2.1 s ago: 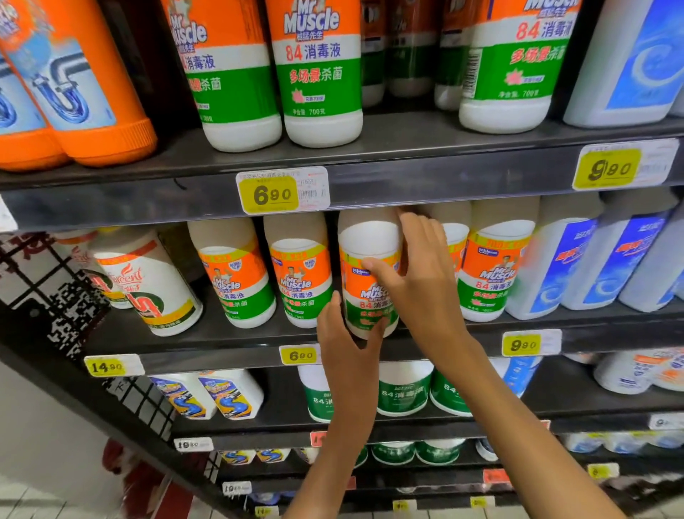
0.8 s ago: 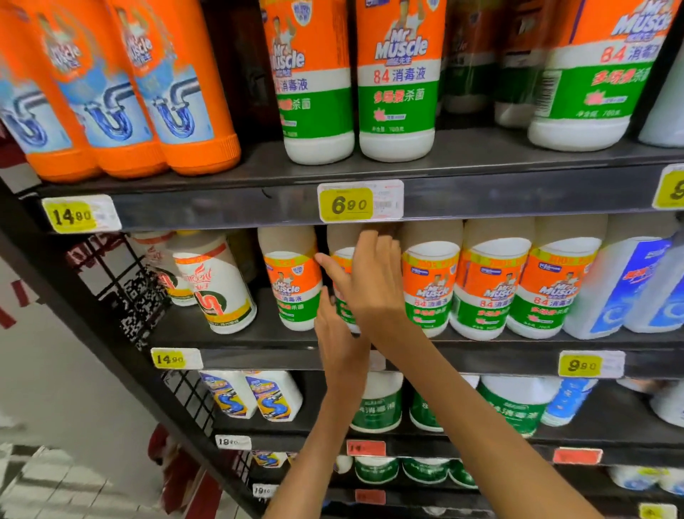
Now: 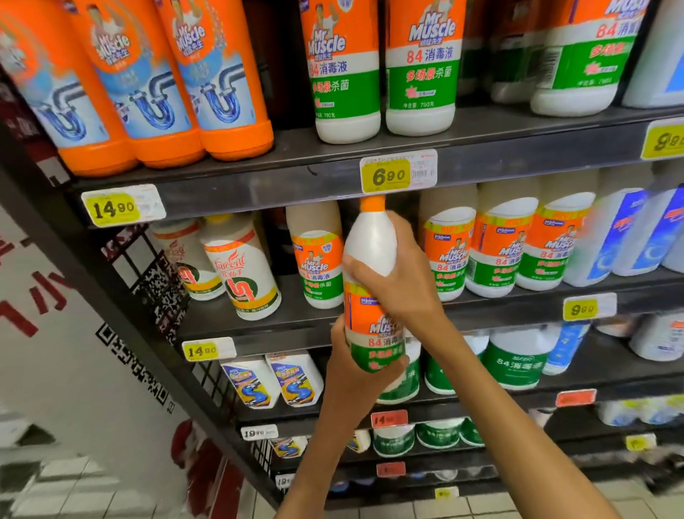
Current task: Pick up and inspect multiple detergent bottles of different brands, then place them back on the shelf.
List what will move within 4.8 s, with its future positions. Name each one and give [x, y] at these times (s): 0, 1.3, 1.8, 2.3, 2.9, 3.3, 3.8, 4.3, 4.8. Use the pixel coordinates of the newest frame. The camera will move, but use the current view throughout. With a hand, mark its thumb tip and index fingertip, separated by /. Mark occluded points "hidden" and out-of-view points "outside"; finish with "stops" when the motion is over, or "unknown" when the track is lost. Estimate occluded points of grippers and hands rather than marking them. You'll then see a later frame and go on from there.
white Mr Muscle disinfectant bottle: [373, 291] [423, 360] [426, 357] [431, 356] [420, 320] [418, 324] [436, 317] [438, 335] [435, 343]
left hand: [406, 363]/[364, 315] [390, 372]/[443, 381] [429, 408]/[473, 382] [446, 407]/[460, 380] [439, 391]/[396, 328] [433, 379]/[385, 311] [457, 396]/[413, 336] [422, 377]/[433, 352] [411, 370]/[442, 359]
right hand: [344, 258]/[379, 213] [424, 241]/[399, 251] [391, 261]/[374, 271] [408, 255]/[382, 264] [414, 311]/[401, 245] [437, 352]/[405, 270] [429, 253]/[424, 240] [457, 218]/[417, 228] [446, 227]/[400, 233]

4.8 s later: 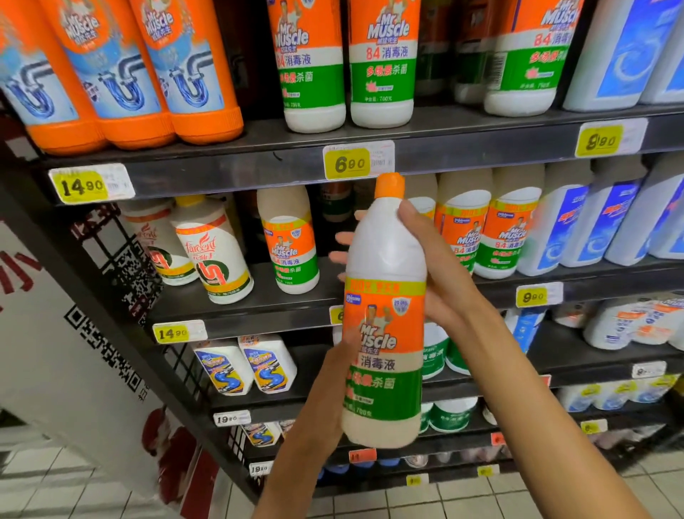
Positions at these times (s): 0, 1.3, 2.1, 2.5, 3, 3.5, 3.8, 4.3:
white Mr Muscle disinfectant bottle: [385, 316] [388, 316] [389, 307] [384, 292] [374, 301] [357, 248] [353, 239] [349, 241]
left hand: [361, 339]/[394, 333] [354, 315]/[398, 319] [366, 317]/[386, 321] [408, 363]/[369, 306] [391, 364]/[378, 322] [378, 289]/[352, 250] [371, 281]/[341, 242] [367, 284]/[324, 251]
right hand: [393, 209]/[356, 216] [384, 224]/[364, 226] [385, 254]/[371, 225] [367, 295]/[368, 223] [352, 244]/[356, 223] [341, 187]/[353, 186] [338, 196]/[343, 181] [338, 204]/[360, 207]

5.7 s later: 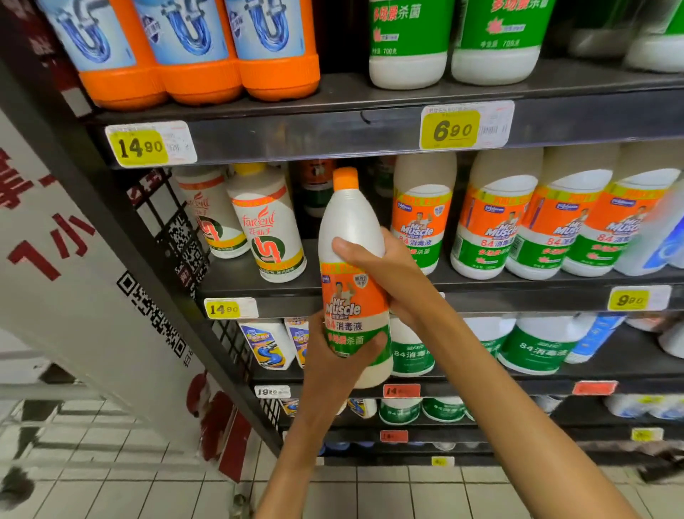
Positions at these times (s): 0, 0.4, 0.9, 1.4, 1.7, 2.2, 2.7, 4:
white Mr Muscle disinfectant bottle: [354, 280] [385, 310] [412, 313] [431, 306] [416, 323] [389, 329] [376, 304] [364, 300]
left hand: [379, 338]/[347, 308] [395, 354]/[415, 336] [402, 327]/[421, 317] [398, 322]/[421, 308] [411, 338]/[427, 327] [405, 386]/[403, 367] [391, 401]/[362, 331] [347, 354]/[382, 327]
right hand: [333, 243]/[345, 229] [382, 216]/[351, 224] [409, 205]/[384, 213] [421, 199]/[404, 207] [397, 220]/[370, 236] [374, 215]/[353, 226] [363, 330]/[358, 216] [357, 219]/[335, 202]

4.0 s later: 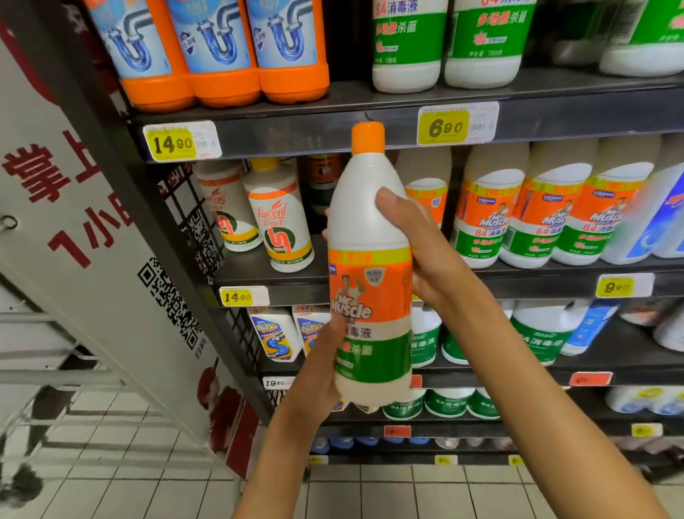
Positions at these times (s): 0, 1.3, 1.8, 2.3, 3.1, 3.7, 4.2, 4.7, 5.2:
white Mr Muscle disinfectant bottle: [370, 270] [371, 271] [354, 268] [341, 223] [349, 213] [346, 195] stops
white Farcent bottle with yellow cap: [279, 215] [279, 215] [279, 215] [279, 215] [279, 215] [280, 218] [281, 239] [281, 278] [276, 271]
left hand: [355, 317]/[385, 303] [355, 321]/[375, 307] [380, 320]/[341, 287] [365, 269]/[323, 239] [364, 260]/[335, 225] [303, 247]/[244, 219] [303, 277]/[268, 248] [286, 315]/[292, 295] [278, 286]/[292, 276]
right hand: [363, 199]/[344, 189] [375, 188]/[345, 188] [333, 235]/[363, 204] [334, 190]/[360, 173] [343, 195]/[366, 186] [316, 217]/[320, 181] [257, 209]/[281, 192] [275, 203]/[269, 211] [264, 189]/[254, 204]

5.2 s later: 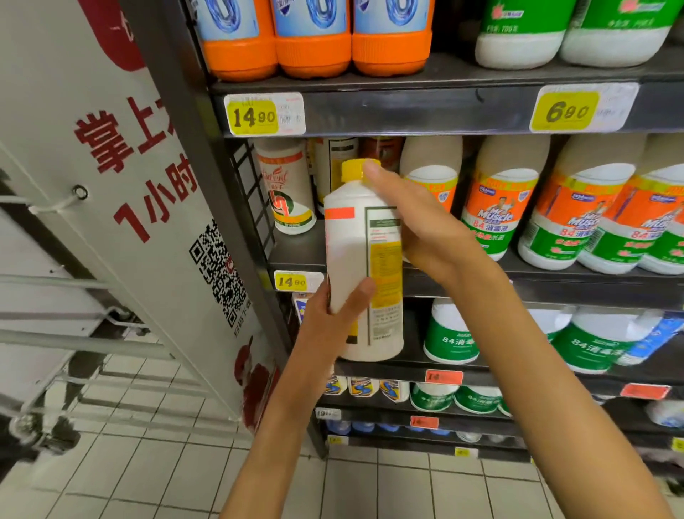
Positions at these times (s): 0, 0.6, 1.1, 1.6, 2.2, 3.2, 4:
white Farcent bottle with yellow cap: [364, 263] [383, 259] [399, 262] [392, 270] [382, 258] [348, 213] [342, 208]
left hand: [371, 281]/[370, 268] [395, 266]/[388, 258] [349, 267]/[386, 264] [358, 264]/[396, 262] [405, 311]/[375, 268] [360, 250]/[341, 226] [351, 257]/[326, 223]
right hand: [357, 173]/[342, 188] [361, 182]/[371, 165] [397, 177]/[375, 171] [382, 189]/[366, 197] [377, 231]/[374, 162] [336, 194]/[355, 173] [347, 185]/[358, 152]

